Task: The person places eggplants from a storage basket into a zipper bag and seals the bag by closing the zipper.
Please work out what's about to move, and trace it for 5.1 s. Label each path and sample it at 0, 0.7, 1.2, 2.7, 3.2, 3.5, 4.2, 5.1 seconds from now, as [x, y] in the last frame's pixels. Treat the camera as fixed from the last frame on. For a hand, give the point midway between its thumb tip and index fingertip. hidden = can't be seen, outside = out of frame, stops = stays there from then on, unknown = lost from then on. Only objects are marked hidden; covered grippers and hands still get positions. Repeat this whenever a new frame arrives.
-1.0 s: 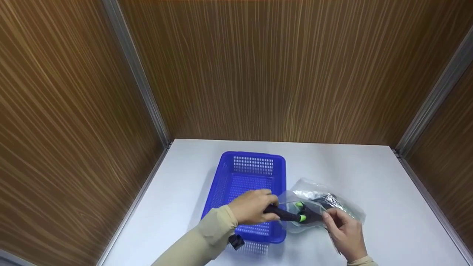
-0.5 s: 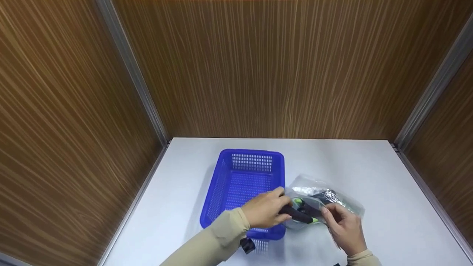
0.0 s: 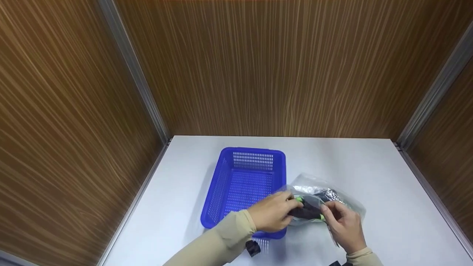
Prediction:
dark eggplant with green stem: [305, 212] [311, 213] [313, 213] [312, 208] [311, 206] [311, 204] hidden hidden
left hand: [301, 210] [311, 214] [316, 216] [324, 225] [325, 222] [328, 219] [320, 206] [330, 213]
right hand: [326, 205] [325, 205] [325, 207] [326, 209] [328, 211] [332, 213] [333, 216] [337, 217]

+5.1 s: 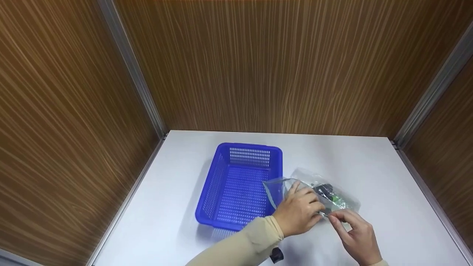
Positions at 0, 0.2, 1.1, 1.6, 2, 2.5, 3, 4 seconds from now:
clear zipper bag: [316, 194] [316, 195] [318, 199] [324, 199] [327, 199] [330, 201] [332, 201] hidden
dark eggplant with green stem: hidden hidden [326, 207] [330, 208] [330, 211] [333, 212] [336, 212] hidden
left hand: [326, 210] [326, 213] [325, 215] [324, 218] [322, 220] [319, 221] [317, 221] unknown
right hand: [333, 214] [334, 215] [354, 212] [371, 211] [380, 209] [387, 209] [393, 207] unknown

